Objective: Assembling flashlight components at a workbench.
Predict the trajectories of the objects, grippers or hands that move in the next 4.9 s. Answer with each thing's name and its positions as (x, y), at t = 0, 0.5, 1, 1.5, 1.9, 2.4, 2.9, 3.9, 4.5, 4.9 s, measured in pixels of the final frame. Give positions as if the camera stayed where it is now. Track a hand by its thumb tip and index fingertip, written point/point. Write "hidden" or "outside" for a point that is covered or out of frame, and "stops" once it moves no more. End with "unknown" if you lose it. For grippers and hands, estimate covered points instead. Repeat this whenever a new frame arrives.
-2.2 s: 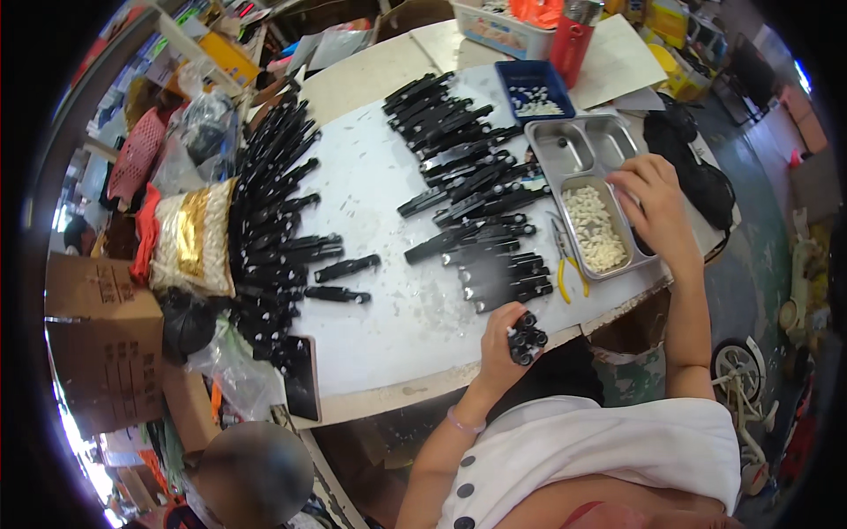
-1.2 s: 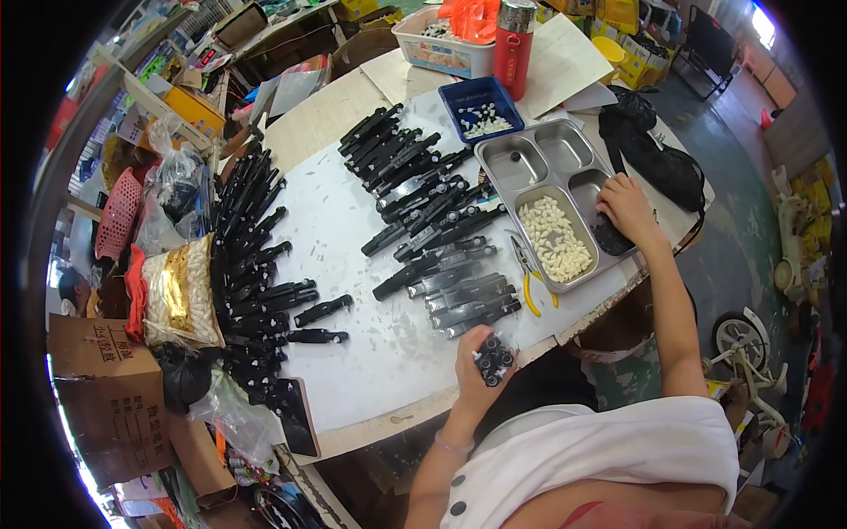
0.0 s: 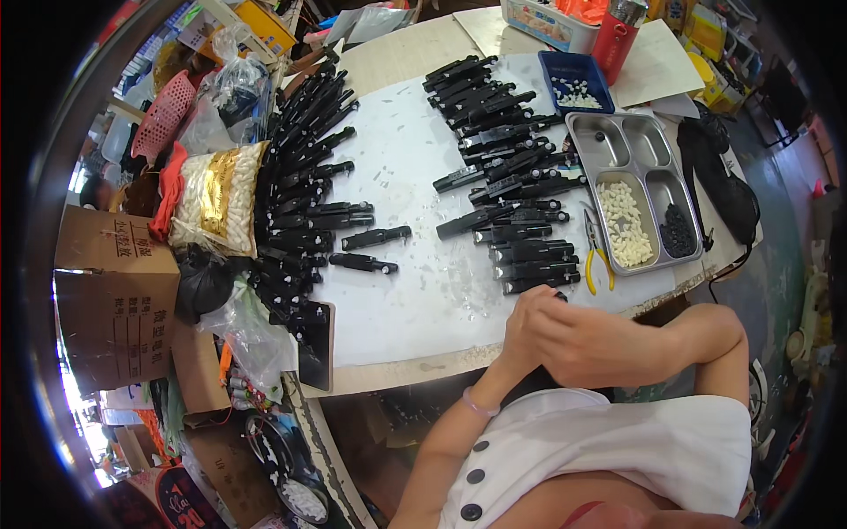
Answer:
bundle of black flashlight bodies: (556, 300) (550, 325) (558, 322) (555, 324) (555, 323) (554, 327) (556, 329) (561, 326) (550, 316) (545, 329)
left hand: (558, 322)/(550, 293) (567, 327)/(552, 290) (566, 333)/(557, 293) (566, 330)/(554, 292) (567, 332)/(553, 291) (572, 330)/(555, 293) (574, 332)/(558, 294) (571, 328)/(566, 294) stops
right hand: (575, 349)/(566, 327) (578, 342)/(563, 341) (625, 246)/(627, 237) (604, 263)/(611, 261) (579, 303)/(585, 292) (579, 318)/(588, 307) (594, 317)/(591, 307) (602, 318)/(604, 307) (584, 305)/(592, 296) (584, 322)/(586, 311)

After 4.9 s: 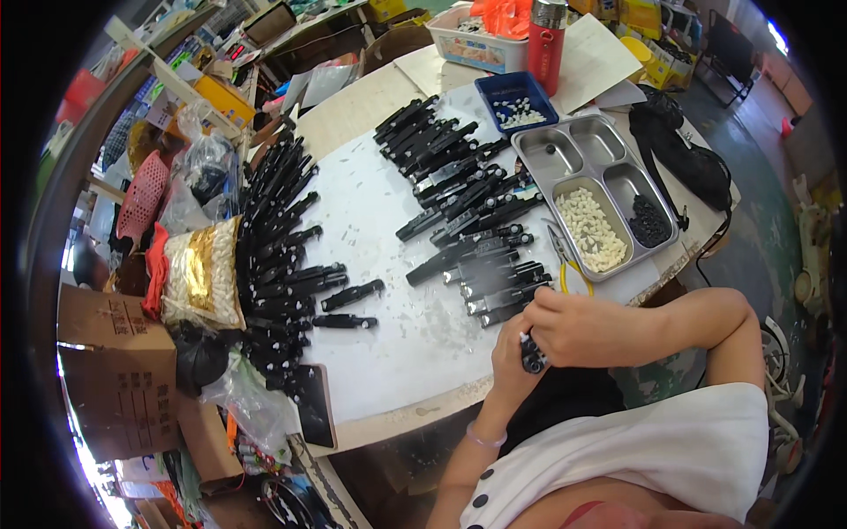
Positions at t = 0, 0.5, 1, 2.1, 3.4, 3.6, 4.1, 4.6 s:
bundle of black flashlight bodies: (532, 352) (520, 342) (536, 339) (549, 344) (548, 345) (552, 351) (546, 338) (550, 340)
left hand: (553, 343)/(531, 313) (542, 337)/(513, 314) (555, 335)/(530, 312) (564, 341)/(540, 315) (562, 339)/(539, 316) (558, 340)/(542, 320) (561, 335)/(534, 311) (565, 336)/(538, 310)
right hand: (565, 337)/(564, 326) (555, 268)/(558, 252) (581, 231)/(582, 224) (590, 347)/(592, 341) (585, 353)/(585, 344) (591, 359)/(591, 350) (588, 341)/(588, 333) (589, 339)/(588, 333)

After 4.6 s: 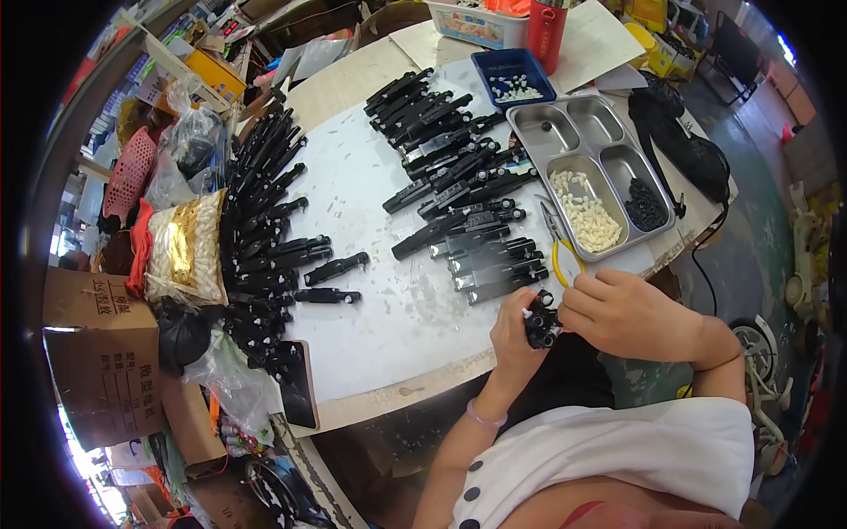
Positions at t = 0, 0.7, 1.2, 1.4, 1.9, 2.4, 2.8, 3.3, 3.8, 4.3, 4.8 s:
right hand: (582, 321)/(580, 315) (580, 336)/(586, 330) (584, 218)/(589, 207) (583, 222)/(586, 212) (556, 318)/(553, 303) (533, 320)/(539, 305) (553, 328)/(549, 313) (505, 315)/(506, 300) (433, 279)/(428, 276) (566, 326)/(563, 317) (545, 346)/(552, 335)

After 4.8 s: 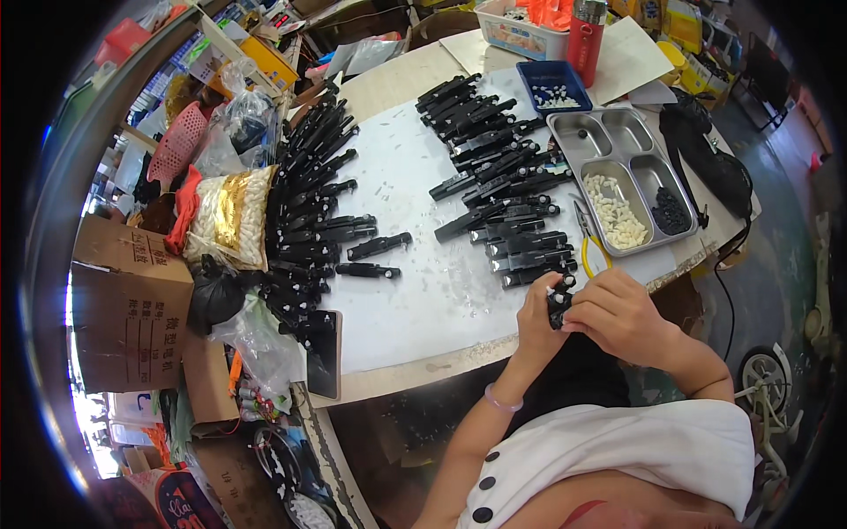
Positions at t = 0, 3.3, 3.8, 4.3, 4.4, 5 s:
left hand: (576, 308)/(554, 275) (239, 475)/(112, 467) (249, 454)/(131, 471) (236, 473)/(166, 500) (261, 470)/(187, 510) (387, 265)/(386, 242)

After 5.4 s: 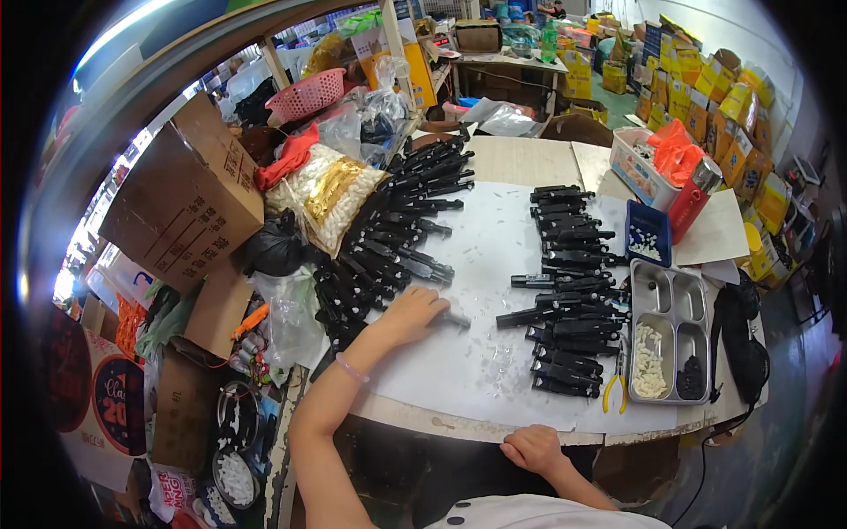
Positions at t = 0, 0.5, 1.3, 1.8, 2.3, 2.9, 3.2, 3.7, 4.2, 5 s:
bundle of black flashlight bodies: (446, 317) (439, 272) (482, 362) (496, 375) (497, 402) (554, 426) (557, 427) (558, 429) (567, 429) (568, 429)
left hand: (429, 330)/(445, 306) (423, 276)/(438, 259) (502, 374)/(486, 334) (520, 390)/(487, 345) (518, 411)/(502, 383) (569, 428)/(568, 402) (573, 427)/(569, 402) (571, 429)/(570, 404) (578, 431)/(575, 403) (577, 436)/(580, 404)
right hand: (501, 443)/(510, 444) (497, 442)/(509, 445) (512, 406)/(519, 381) (478, 404)/(512, 350) (547, 428)/(569, 389) (673, 364)/(676, 361) (668, 362)/(670, 359) (678, 357)/(681, 355) (603, 413)/(605, 401) (618, 415)/(604, 409)

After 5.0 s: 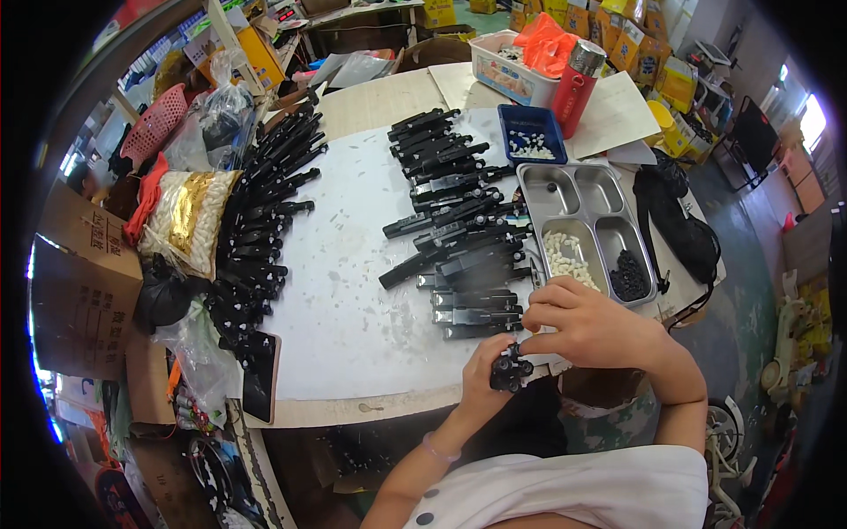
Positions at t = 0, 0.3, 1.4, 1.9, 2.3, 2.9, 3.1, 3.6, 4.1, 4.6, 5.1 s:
right hand: (549, 349)/(529, 348) (588, 297)/(581, 284) (616, 264)/(618, 259) (614, 263)/(617, 258) (590, 296)/(592, 288) (544, 367)/(542, 355) (550, 367)/(543, 359) (569, 351)/(552, 352) (618, 267)/(621, 262) (611, 265)/(612, 258) (600, 269)/(604, 260)

